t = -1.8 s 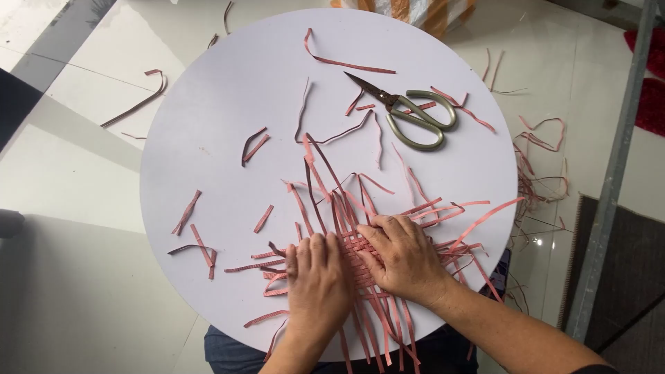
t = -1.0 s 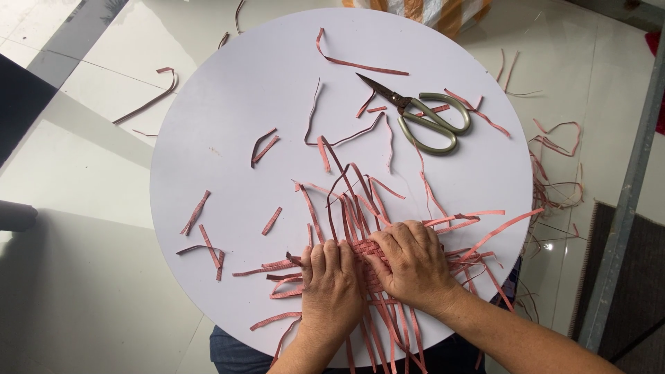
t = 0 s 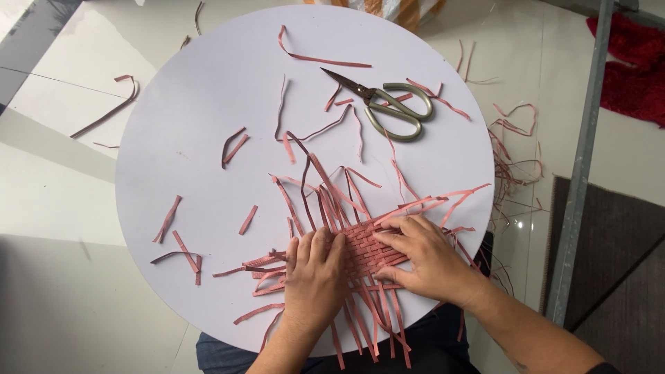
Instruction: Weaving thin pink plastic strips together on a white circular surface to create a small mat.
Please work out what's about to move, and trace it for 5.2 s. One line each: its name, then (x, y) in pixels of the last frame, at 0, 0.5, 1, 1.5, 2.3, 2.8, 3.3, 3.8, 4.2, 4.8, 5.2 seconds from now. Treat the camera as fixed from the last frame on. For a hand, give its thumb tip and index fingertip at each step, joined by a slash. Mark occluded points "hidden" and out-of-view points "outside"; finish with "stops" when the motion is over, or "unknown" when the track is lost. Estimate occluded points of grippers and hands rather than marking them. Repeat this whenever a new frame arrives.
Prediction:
woven pink strip mat: (359, 250) (361, 244) (354, 247) (354, 246) (357, 246) (354, 248) (344, 252) (338, 240) (333, 236) (336, 234) (341, 235)
left hand: (334, 259)/(340, 237) (336, 256)/(346, 236) (339, 288)/(342, 270) (336, 283)/(348, 265) (332, 286)/(346, 269) (331, 286)/(347, 270) (339, 297)/(325, 284) (335, 272)/(310, 261) (338, 265)/(303, 248) (314, 278)/(327, 255) (321, 267)/(329, 265)
right hand: (376, 275)/(375, 234) (389, 280)/(382, 269) (388, 268)/(385, 264) (386, 266)/(381, 261) (391, 275)/(386, 263) (399, 259)/(375, 260) (392, 262)/(375, 262) (389, 269)/(379, 275) (361, 269)/(362, 265) (357, 277)/(363, 271) (365, 278)/(358, 263)

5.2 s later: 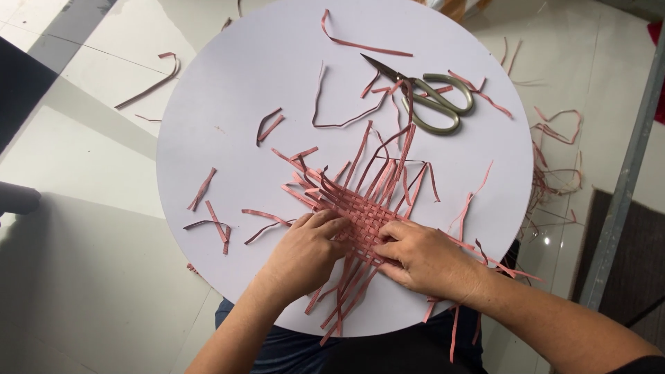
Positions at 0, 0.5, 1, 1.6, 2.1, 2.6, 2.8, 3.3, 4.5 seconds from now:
left hand: (339, 253)/(347, 251) (341, 248)/(345, 250) (333, 255)/(347, 248) (349, 240)/(318, 239) (352, 239)/(328, 239) (353, 235)/(330, 237) (352, 235)/(331, 238) (352, 237)/(333, 241) (347, 240)/(330, 245)
right hand: (381, 269)/(376, 254) (380, 266)/(374, 258) (340, 210)/(333, 209) (351, 207)/(334, 204) (351, 197)/(339, 181) (354, 195)/(351, 182) (357, 192)/(353, 184) (357, 194)/(347, 186) (349, 182)/(336, 174)

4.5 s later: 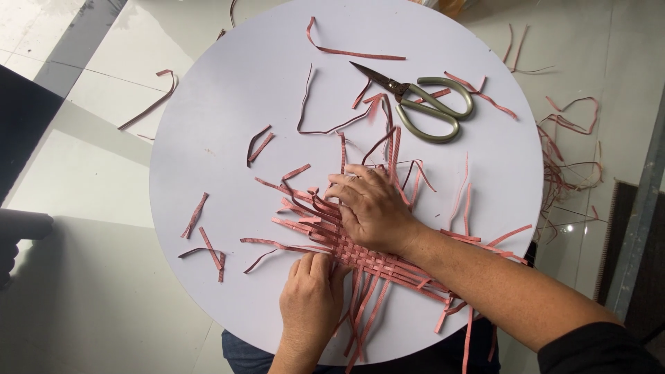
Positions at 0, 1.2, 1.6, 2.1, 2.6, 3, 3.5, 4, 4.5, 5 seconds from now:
woven pink strip mat: (364, 244) (371, 244) (369, 245) (369, 246) (367, 245) (366, 247) (367, 245) (368, 247) (376, 245) (377, 240)
left hand: (345, 264)/(328, 270) (352, 265)/(328, 240) (350, 265)/(332, 237) (351, 263)/(328, 253) (348, 265)/(323, 264) (350, 263)/(330, 269) (347, 269)/(332, 267) (349, 264)/(343, 251) (371, 278)/(383, 254) (372, 279)/(382, 256)
right hand: (343, 204)/(328, 197) (346, 193)/(350, 194) (350, 197)/(350, 206) (354, 217)/(338, 212) (348, 227)/(336, 228) (352, 227)/(346, 231) (353, 228)/(344, 229) (351, 228)/(347, 232) (359, 210)/(338, 215) (586, 183)/(580, 183)

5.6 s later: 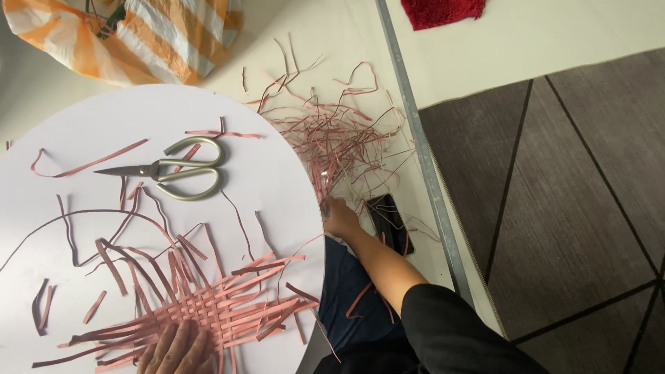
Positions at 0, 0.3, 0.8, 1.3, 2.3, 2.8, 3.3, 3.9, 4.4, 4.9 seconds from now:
woven pink strip mat: (205, 317) (202, 315) (201, 319) (203, 321) (185, 334) (196, 322) (193, 324) (174, 352) stops
long loose pink strip: hidden hidden hidden hidden hidden (375, 166) (360, 155) (370, 133) outside outside
left hand: (210, 344)/(206, 331) (208, 346)/(207, 333) (213, 349)/(209, 331) (211, 352)/(206, 331) (198, 370)/(193, 346) (204, 358)/(202, 334) (205, 359)/(202, 336) outside/(185, 360) outside outside
right hand: (309, 225)/(323, 205) (350, 198)/(351, 193) (344, 188)/(345, 187) (332, 204)/(336, 199) (334, 200)/(334, 197) (391, 160)/(393, 163) (410, 153)/(409, 135) (470, 196)/(475, 166) outside outside

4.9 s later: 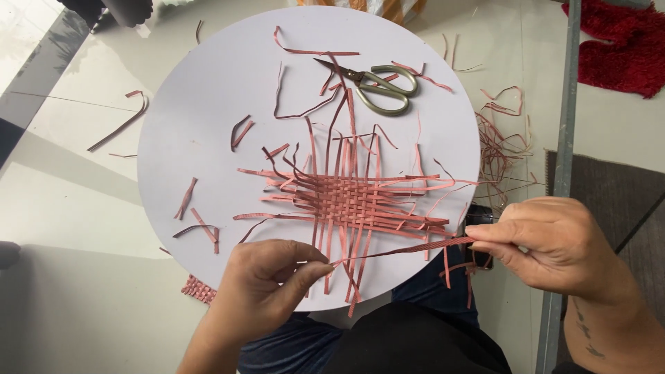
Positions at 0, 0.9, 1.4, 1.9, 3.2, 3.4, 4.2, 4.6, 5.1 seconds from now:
long loose pink strip: (400, 250) (360, 221) (373, 188) (370, 213) (496, 133) (477, 117) (462, 119) stops
left hand: (329, 267)/(324, 271) (272, 183)/(260, 205) (317, 181)/(322, 183) (318, 194)/(320, 187) (370, 198)/(367, 179) (367, 197)/(363, 177) (362, 201)/(355, 175) (361, 199)/(355, 172) (361, 199)/(360, 176)
right hand: (477, 244)/(471, 232) (443, 272)/(419, 251) (429, 277)/(405, 222) (405, 229)/(396, 216) (522, 151)/(519, 141) (502, 138)/(504, 132) (381, 176)/(382, 173) (369, 179)/(360, 172) (366, 158)/(356, 155)

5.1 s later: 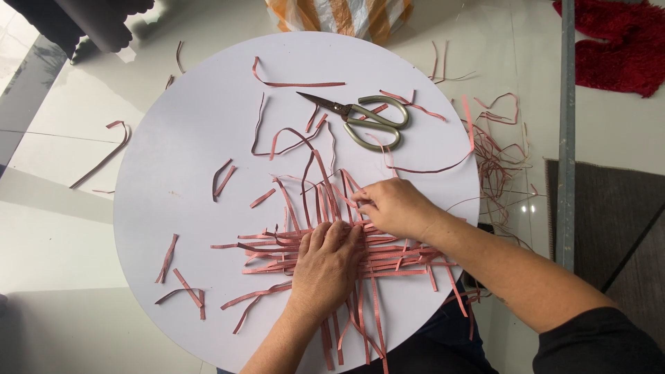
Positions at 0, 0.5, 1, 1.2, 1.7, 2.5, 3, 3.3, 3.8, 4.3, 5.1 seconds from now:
left hand: (361, 253)/(358, 227) (353, 255)/(359, 230) (357, 254)/(359, 226) (355, 253)/(359, 229) (360, 249)/(356, 233) (345, 261)/(351, 234) (347, 262)/(359, 241) (350, 260)/(362, 246) (354, 251)/(355, 240) (359, 252)/(356, 243) (320, 238)/(311, 213)
right hand: (363, 205)/(352, 200) (354, 209)/(350, 198) (360, 219)/(362, 216) (366, 202)/(359, 197) (377, 243)/(377, 241) (368, 250)/(364, 240) (359, 248)/(365, 243) (377, 273)/(374, 262) (374, 280)/(374, 259) (370, 277)/(371, 258) (339, 305)/(338, 243)

